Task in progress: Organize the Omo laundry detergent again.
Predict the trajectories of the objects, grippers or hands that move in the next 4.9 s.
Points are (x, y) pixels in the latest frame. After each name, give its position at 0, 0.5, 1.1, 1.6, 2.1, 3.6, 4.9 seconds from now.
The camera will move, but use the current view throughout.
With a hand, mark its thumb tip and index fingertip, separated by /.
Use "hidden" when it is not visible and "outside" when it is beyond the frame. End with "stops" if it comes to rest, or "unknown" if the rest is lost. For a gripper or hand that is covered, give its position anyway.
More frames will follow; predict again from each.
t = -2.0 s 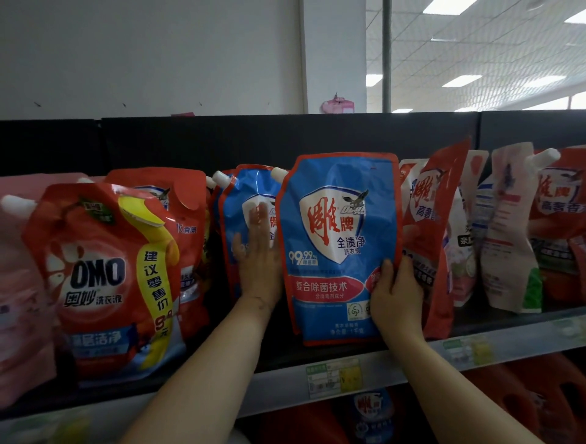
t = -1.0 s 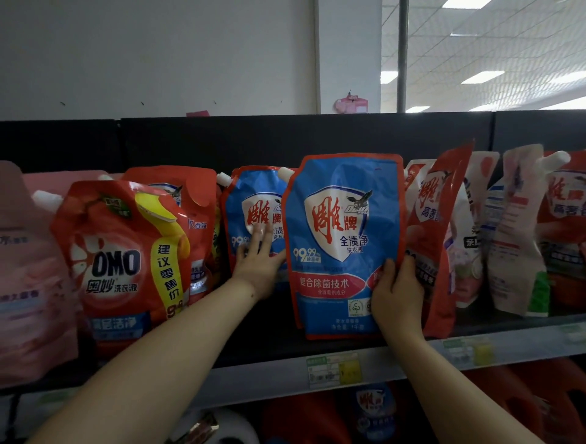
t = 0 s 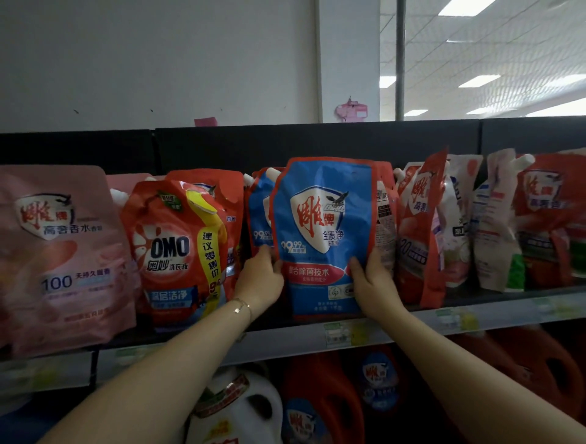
blue Diao detergent pouch: (324, 238) (283, 236) (277, 229) stops
red OMO detergent pouch: (385, 224) (385, 224) (385, 224) (385, 224) (388, 228) (360, 231) (134, 262)
left hand: (279, 256)/(278, 259) (262, 269)/(254, 250) (275, 293)/(282, 268) (331, 263)/(322, 269) (379, 249)/(372, 258) (340, 274)/(311, 249) (186, 300)/(115, 225)
right hand: (350, 255)/(357, 246) (281, 273)/(318, 249) (277, 266)/(314, 244) (339, 264)/(351, 269) (384, 271)/(382, 272) (390, 232)/(376, 242) (198, 236)/(219, 214)

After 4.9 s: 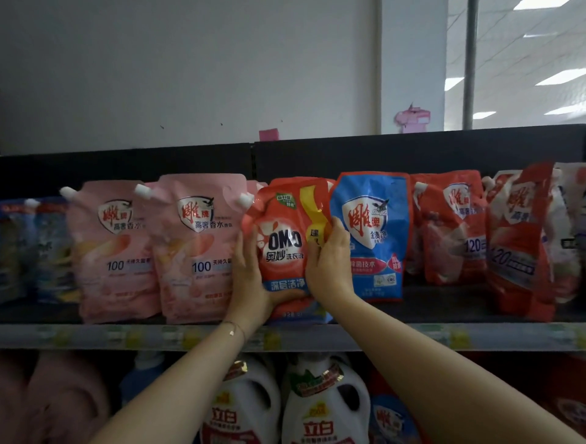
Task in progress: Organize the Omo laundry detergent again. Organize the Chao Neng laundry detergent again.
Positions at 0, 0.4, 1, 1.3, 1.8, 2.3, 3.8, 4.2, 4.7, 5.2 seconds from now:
red OMO detergent pouch: (286, 252) (289, 245) (290, 241) (289, 238) (292, 241) (295, 247) (309, 251) stops
red Diao 120 detergent pouch: (522, 240) (522, 240) (522, 240) (522, 240) (522, 240) (522, 240) (529, 236) (513, 234) (480, 231) (477, 234)
left hand: (310, 288)/(254, 223) (304, 284)/(291, 236) (294, 305)/(289, 239) (292, 294)/(284, 238) (293, 305)/(285, 253) (301, 284)/(296, 263) (546, 253)/(527, 266) (540, 256)/(529, 258) (531, 268)/(520, 267) (451, 248)/(439, 247)
right hand: (313, 235)/(328, 216) (282, 304)/(290, 255) (283, 314)/(291, 247) (281, 305)/(288, 247) (290, 310)/(289, 254) (315, 285)/(305, 256) (527, 272)/(543, 276) (526, 286)/(521, 281) (515, 282)/(505, 271) (531, 269)/(548, 244)

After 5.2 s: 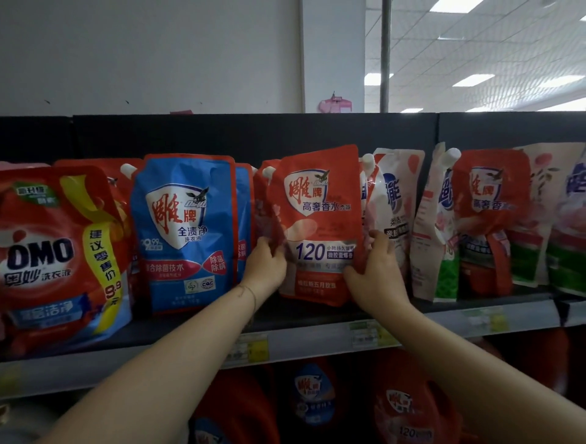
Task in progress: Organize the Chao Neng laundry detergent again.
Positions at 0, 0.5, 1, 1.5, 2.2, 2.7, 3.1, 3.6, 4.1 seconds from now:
red Diao 120 detergent pouch: (317, 225) (314, 225) (306, 226) (301, 221) (299, 221) (306, 222) stops
white and pink Chao Neng pouch: (394, 212) (394, 212) (394, 212) (394, 212) (394, 212) (398, 211) (395, 215) (407, 210) (401, 213)
white and green rose Chao Neng pouch: (437, 224) (437, 224) (437, 224) (437, 224) (437, 224) (441, 214) (446, 214) (461, 211) (464, 209)
left hand: (281, 243)/(277, 241) (280, 224)/(279, 241) (309, 262)/(288, 221) (299, 267)/(321, 230) (322, 276)/(330, 244) (390, 255)/(378, 221) (397, 266)/(390, 221) (420, 257)/(416, 220) (394, 261)/(394, 218)
right hand: (344, 264)/(366, 235) (326, 295)/(324, 247) (316, 290)/(317, 245) (328, 279)/(323, 259) (339, 251)/(355, 256) (389, 277)/(388, 266) (404, 278)/(392, 255) (430, 265)/(424, 248) (436, 264)/(430, 250)

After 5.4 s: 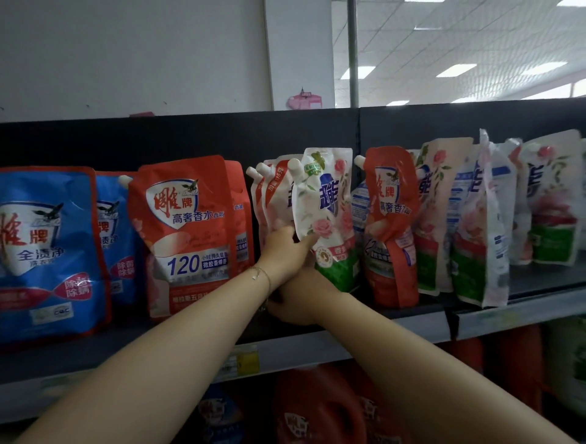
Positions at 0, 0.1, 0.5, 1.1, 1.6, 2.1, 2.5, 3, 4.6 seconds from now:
white and green rose Chao Neng pouch: (326, 220) (326, 220) (292, 229) (244, 237) (244, 236) (241, 230) (243, 234) stops
red Diao 120 detergent pouch: (391, 226) (391, 226) (391, 226) (391, 226) (391, 226) (391, 226) (386, 222) (381, 219) (314, 193)
left hand: (319, 230)/(313, 236) (314, 227)/(308, 233) (261, 227)/(260, 240) (205, 233)/(211, 251) (209, 241)/(195, 250) (278, 272)/(268, 275) (369, 267)/(355, 279) (397, 270)/(392, 276) (336, 207)/(353, 221)
right hand: (266, 297)/(260, 275) (272, 304)/(271, 294) (285, 292)/(300, 297) (246, 292)/(268, 288) (255, 294)/(275, 290) (295, 271)/(309, 279) (369, 280)/(385, 296) (390, 290)/(399, 295) (378, 231)/(374, 244)

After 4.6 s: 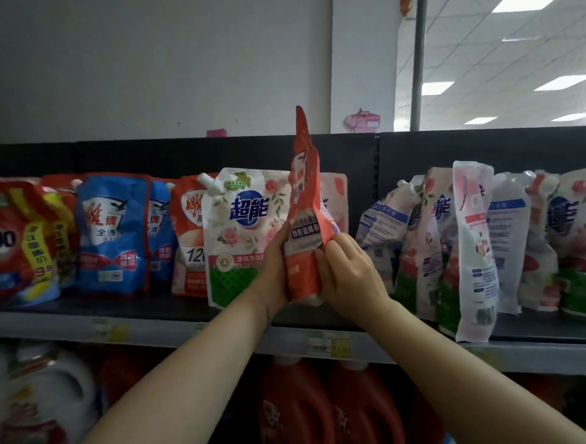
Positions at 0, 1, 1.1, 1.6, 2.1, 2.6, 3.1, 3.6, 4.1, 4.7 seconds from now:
red Diao 120 detergent pouch: (306, 209) (167, 233) (168, 239) (163, 237) (173, 243) stops
pale blue Chao Neng pouch: (386, 233) (386, 233) (386, 233) (386, 233) (386, 233) (382, 232) (384, 232) (377, 239) stops
left hand: (304, 222)/(322, 235) (134, 238)/(132, 240) (146, 244)/(140, 246) (142, 245)/(120, 244) (257, 257)/(255, 243) (383, 272)/(376, 260) (394, 257)/(374, 254) (380, 262)/(367, 253) (366, 284)/(364, 269) (382, 264)/(365, 237)
right hand: (319, 243)/(323, 255) (184, 274)/(187, 279) (168, 277)/(184, 263) (165, 270)/(195, 267) (265, 260)/(277, 273) (391, 274)/(402, 277) (402, 297)/(404, 278) (407, 304)/(410, 278) (405, 299)/(408, 281) (404, 301)/(403, 274)

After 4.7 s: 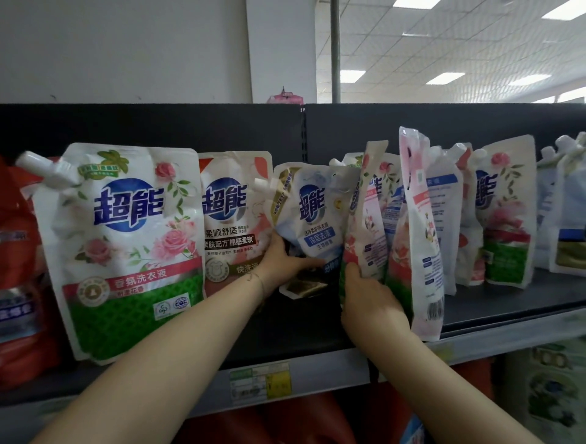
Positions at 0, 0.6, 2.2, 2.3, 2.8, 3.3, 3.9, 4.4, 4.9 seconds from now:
white and green rose Chao Neng pouch: (364, 224) (360, 220) (262, 231) (233, 226) (240, 241) stops
white and green rose Chao Neng pouch: (418, 234) (418, 234) (418, 234) (418, 234) (418, 234) (418, 234) (411, 222) (372, 234) (376, 233)
pale blue Chao Neng pouch: (445, 220) (445, 220) (445, 220) (445, 220) (445, 220) (445, 220) (445, 220) (433, 219) (441, 215)
left hand: (320, 259)/(299, 228) (300, 253)/(284, 251) (217, 223)/(238, 231) (193, 231)/(219, 241) (266, 273)/(262, 267) (359, 271)/(362, 269) (451, 267)/(407, 247) (386, 251)/(377, 243) (395, 281)/(382, 265)
right hand: (349, 302)/(344, 269) (324, 292)/(319, 290) (255, 309)/(248, 300) (266, 298)/(257, 289) (283, 308)/(272, 293) (358, 304)/(361, 300) (407, 310)/(407, 303) (431, 236)/(446, 250) (442, 231)/(447, 249)

